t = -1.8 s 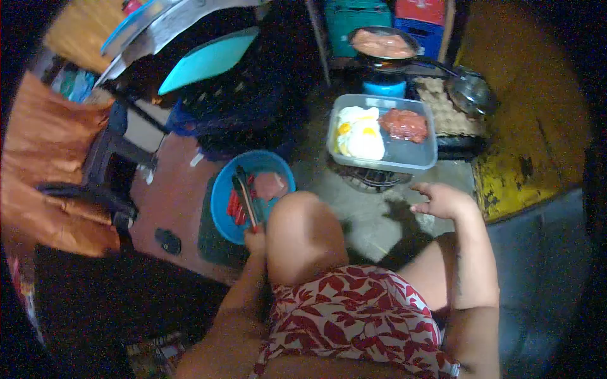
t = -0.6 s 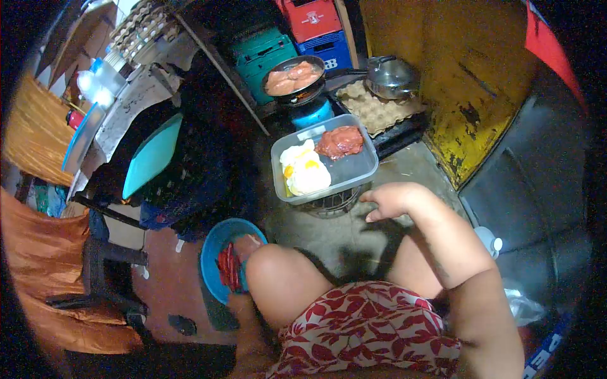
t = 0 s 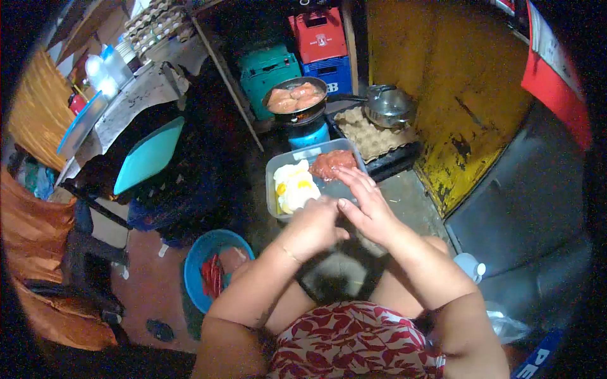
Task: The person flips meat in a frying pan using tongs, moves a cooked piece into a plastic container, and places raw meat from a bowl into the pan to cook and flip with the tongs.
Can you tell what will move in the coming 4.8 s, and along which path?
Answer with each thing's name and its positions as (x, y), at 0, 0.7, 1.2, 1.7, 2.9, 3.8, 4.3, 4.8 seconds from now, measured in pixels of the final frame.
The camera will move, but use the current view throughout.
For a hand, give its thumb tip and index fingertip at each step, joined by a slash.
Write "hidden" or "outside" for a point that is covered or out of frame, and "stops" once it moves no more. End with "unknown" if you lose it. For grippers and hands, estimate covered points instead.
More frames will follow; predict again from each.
left hand: (343, 234)/(339, 210) (367, 237)/(366, 210) (360, 244)/(361, 222) (349, 257)/(348, 238) stops
right hand: (342, 204)/(340, 173) (327, 216)/(330, 188) (351, 210)/(353, 191) (357, 256)/(351, 244) (360, 256)/(357, 248) stops

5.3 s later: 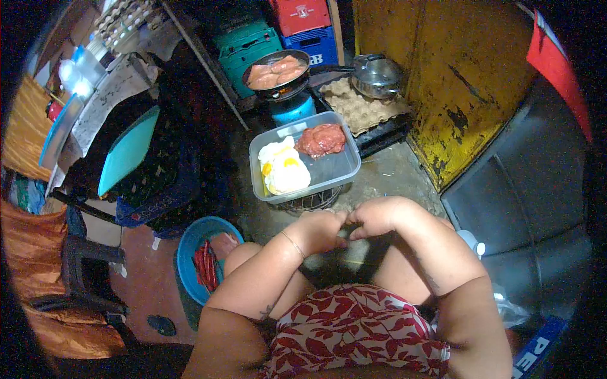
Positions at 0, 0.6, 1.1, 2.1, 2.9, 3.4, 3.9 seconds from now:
left hand: (343, 244)/(342, 220) (353, 237)/(352, 217) (341, 248)/(341, 226) (337, 251)/(337, 230) (338, 252)/(342, 225) (326, 235)/(327, 213) (215, 277)/(200, 273)
right hand: (354, 239)/(352, 228) (364, 229)/(357, 208) (355, 232)/(349, 210) (350, 237)/(343, 214) (349, 237)/(344, 215) (350, 236)/(344, 216) (350, 233)/(343, 210)

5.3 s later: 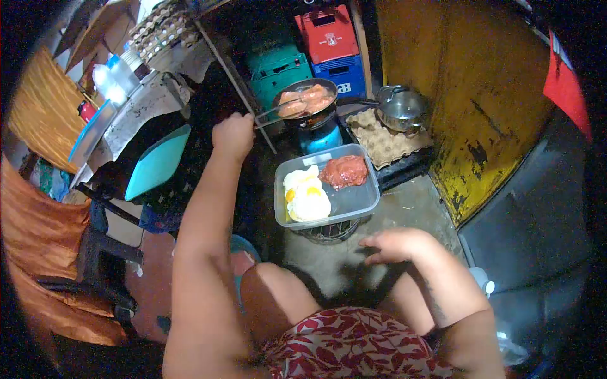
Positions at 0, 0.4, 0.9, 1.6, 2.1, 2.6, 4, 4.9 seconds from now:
metal tongs with red ends: (277, 114) (288, 103) (305, 108) (298, 91) (296, 93) (291, 100) (327, 169) (310, 105)
browned meat slice: (314, 94) (314, 94) (314, 94) (316, 89) (312, 88) (318, 92) (340, 170) (356, 166)
left hand: (249, 129)/(246, 124) (262, 102)/(263, 104) (280, 116)/(279, 117) (268, 98)/(267, 101) (263, 101)/(263, 102) (255, 111)/(255, 113) (301, 182)/(299, 182) (285, 125)/(282, 124)
right hand: (368, 264)/(362, 246) (366, 255)/(360, 242) (372, 257)/(364, 237) (370, 249)/(362, 239) (371, 255)/(367, 233) (370, 254)/(364, 232) unknown

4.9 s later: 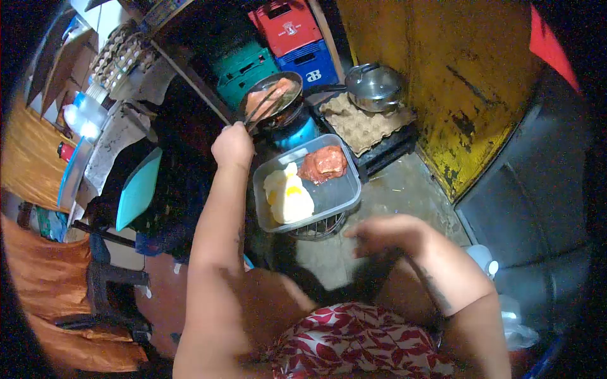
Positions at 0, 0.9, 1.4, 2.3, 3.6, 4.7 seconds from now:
metal tongs with red ends: (261, 109) (256, 89) (261, 104) (271, 103) (275, 99) (267, 102)
left hand: (245, 132)/(242, 132) (236, 103)/(232, 105) (249, 122)/(241, 125) (249, 114)/(249, 116) (257, 104)/(255, 106) (248, 111)/(248, 112)

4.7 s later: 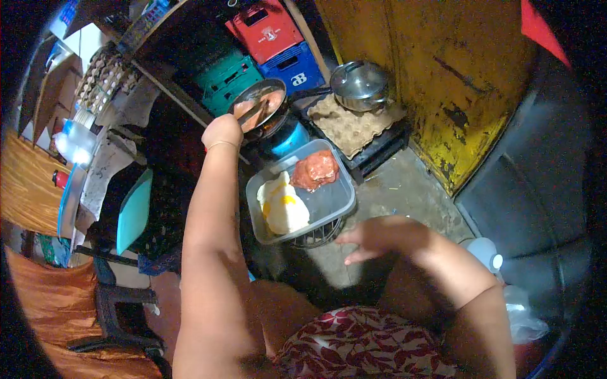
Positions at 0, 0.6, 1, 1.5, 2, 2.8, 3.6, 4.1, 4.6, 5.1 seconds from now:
metal tongs with red ends: (249, 115) (241, 123) (195, 191) (233, 322) (238, 315) (239, 309) (239, 310) (227, 312) (191, 278) (214, 132)
pale pink meat slice: hidden hidden (239, 285) (239, 285) (239, 285) (239, 285) (237, 286) (227, 287) (199, 243) (241, 105)
left hand: (231, 126)/(231, 127) (225, 139)/(226, 140) (198, 219)/(193, 216) (236, 342)/(232, 341) (239, 336)/(237, 334) (240, 334)/(241, 333) (246, 330)/(245, 331) (237, 335)/(237, 335) (196, 316)/(196, 312) (210, 161)/(210, 163)
right hand: (349, 265)/(341, 241) (347, 262)/(341, 242) (348, 249)/(341, 230) (344, 262)/(339, 242) (352, 270)/(353, 247) (355, 267)/(353, 245) (347, 276)/(347, 252) (347, 276)/(346, 251) (347, 285)/(341, 260) (353, 279)/(342, 252)

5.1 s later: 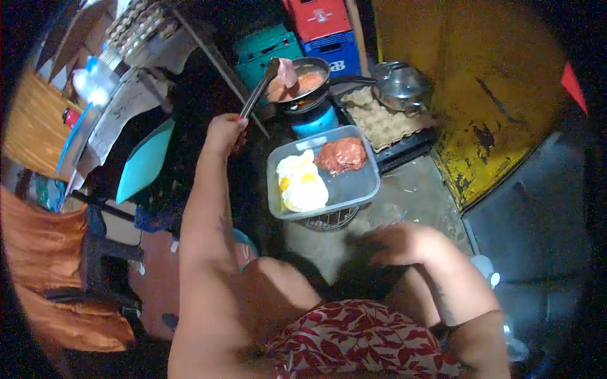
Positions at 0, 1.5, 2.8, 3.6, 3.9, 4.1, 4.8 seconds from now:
metal tongs with red ends: (258, 92) (298, 86) (269, 91) (280, 88) (269, 91) (270, 90) (254, 76)
pale pink meat slice: (286, 73) (302, 71) (309, 69) stops
pink meat slice: (276, 89) (276, 89) (286, 81) (289, 80) (289, 80) (289, 79) (286, 67)
left hand: (246, 119)/(246, 122) (272, 98)/(272, 99) (251, 104)/(243, 112) (252, 98)/(252, 99) (246, 94)/(243, 98) (252, 95)/(249, 98) (233, 86)/(230, 85)
right hand: (374, 264)/(365, 237) (372, 264)/(366, 239) (376, 260)/(369, 233) (378, 258)/(368, 231) (377, 254)/(370, 231) stops

